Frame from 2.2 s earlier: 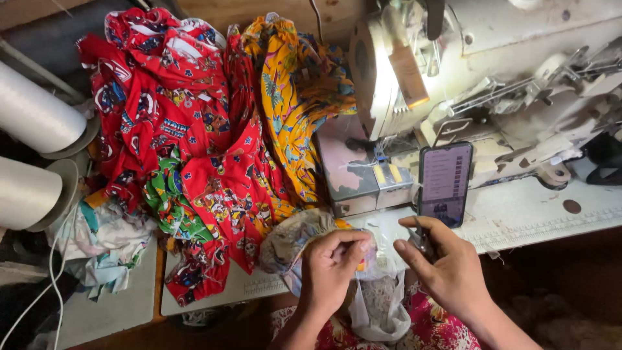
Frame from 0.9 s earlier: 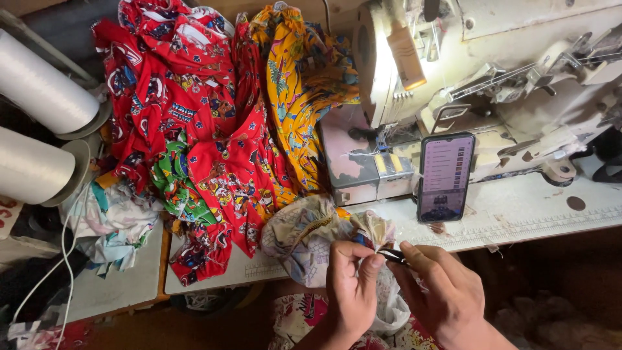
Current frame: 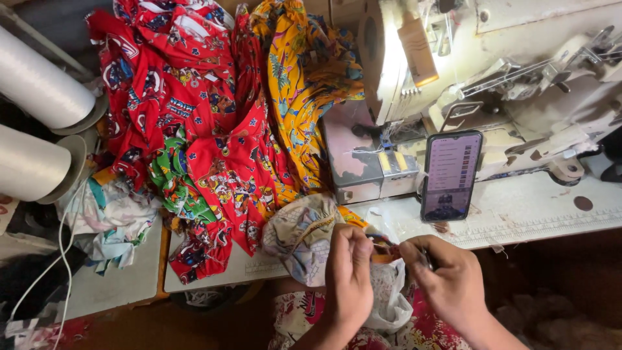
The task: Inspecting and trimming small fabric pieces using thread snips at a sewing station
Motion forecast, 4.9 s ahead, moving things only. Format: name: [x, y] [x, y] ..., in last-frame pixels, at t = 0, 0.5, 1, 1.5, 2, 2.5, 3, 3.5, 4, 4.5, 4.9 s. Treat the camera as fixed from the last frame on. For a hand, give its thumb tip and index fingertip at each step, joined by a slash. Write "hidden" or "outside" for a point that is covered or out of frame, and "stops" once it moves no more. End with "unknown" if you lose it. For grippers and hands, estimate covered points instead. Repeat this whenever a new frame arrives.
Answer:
red-handled thread snips: [426, 258] [417, 260] [522, 218] [545, 188] [545, 188] [545, 188] [545, 188] [545, 188] [470, 254] [412, 263] [558, 194]
pale patterned fabric piece: [309, 238] [311, 241] [319, 235] [318, 233] [293, 211] [293, 268] [307, 231] [309, 234] [315, 232] [320, 233] [307, 236]
left hand: [363, 241]/[369, 246] [368, 245]/[378, 251] [318, 270]/[329, 267] [307, 237]/[296, 227] [289, 241]/[282, 229] [239, 264]/[234, 254] [392, 277]/[388, 248] [405, 252]/[407, 244] [412, 242]/[406, 243] [417, 252]/[411, 258] [411, 260]/[408, 258]
right hand: [407, 253]/[402, 257] [407, 265]/[423, 251] [509, 214]/[532, 199] [371, 276]/[371, 253] [324, 277]/[329, 263] [369, 297]/[362, 291] [372, 276]/[373, 274] [542, 199]/[544, 183] [465, 267]/[456, 246] [414, 266]/[409, 288] [541, 196]/[555, 195]

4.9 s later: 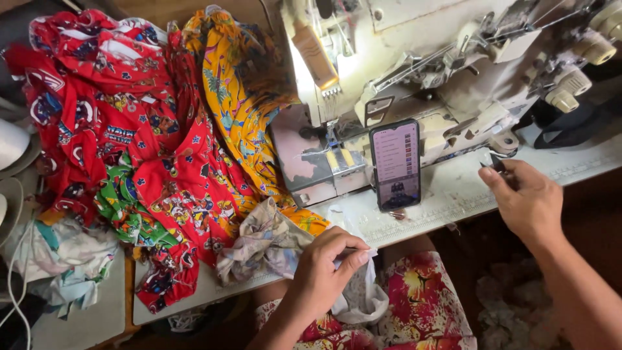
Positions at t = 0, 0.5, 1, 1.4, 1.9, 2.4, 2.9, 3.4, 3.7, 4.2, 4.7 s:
pale patterned fabric piece: [264, 245] [259, 245] [256, 239] stops
left hand: [367, 252]/[365, 251] [337, 234]/[336, 233] [332, 228]/[328, 233] stops
right hand: [485, 171]/[498, 168] [428, 183]/[436, 161] [386, 163]/[397, 139] [422, 173]/[431, 161] [400, 206]/[397, 196] [397, 205]/[395, 190] [406, 204]/[400, 196] [421, 193]/[414, 202] [416, 196]/[408, 210] [400, 204]/[396, 194] [406, 205]/[399, 206]

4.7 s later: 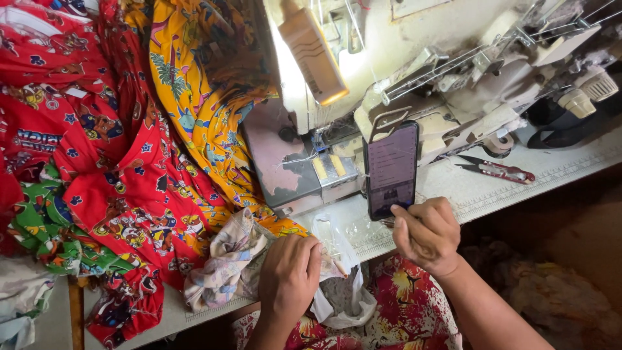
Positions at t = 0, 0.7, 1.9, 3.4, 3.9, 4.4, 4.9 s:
right hand: [400, 216]/[391, 216] [403, 215]/[393, 212] [401, 216]/[394, 210] [413, 209]/[404, 206] [414, 207]/[408, 198] [414, 208]/[408, 204] [402, 216]/[396, 207]

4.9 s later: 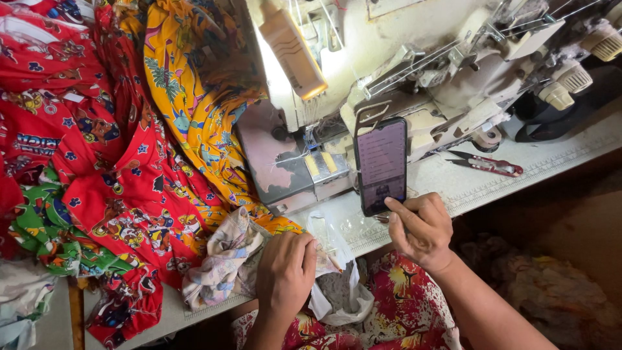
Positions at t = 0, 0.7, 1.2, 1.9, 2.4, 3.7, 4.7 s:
right hand: [394, 211]/[388, 203] [400, 202]/[394, 193] [395, 213]/[389, 207] [392, 211]/[386, 203] [393, 209]/[387, 201] [375, 220]/[372, 204] [401, 189]/[410, 161]

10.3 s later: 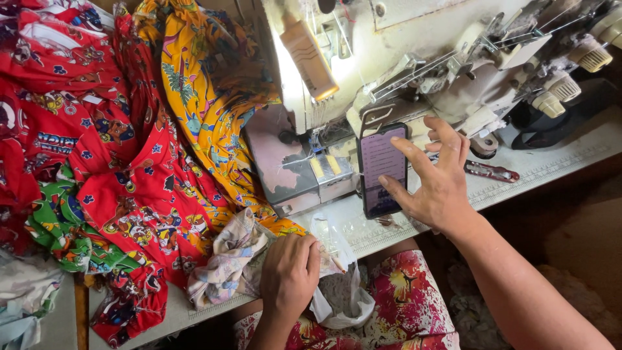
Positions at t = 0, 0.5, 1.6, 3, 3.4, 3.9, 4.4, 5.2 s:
pale patterned fabric piece: [231, 259] [232, 258] [233, 259] [233, 259] [234, 265] [234, 261] [259, 254] [258, 280]
left hand: [316, 241]/[314, 246] [315, 241]/[314, 244] [317, 240]/[314, 245] [316, 239]/[313, 244] [316, 244]/[316, 248] [317, 243]/[315, 248] [372, 289]/[357, 287] [370, 333]/[365, 324]
right hand: [379, 175]/[394, 143] [380, 175]/[394, 143] [378, 177]/[393, 143] [375, 176]/[387, 147] [411, 192]/[432, 164] [418, 182]/[432, 163] [394, 294]/[379, 254] [365, 344]/[361, 335]

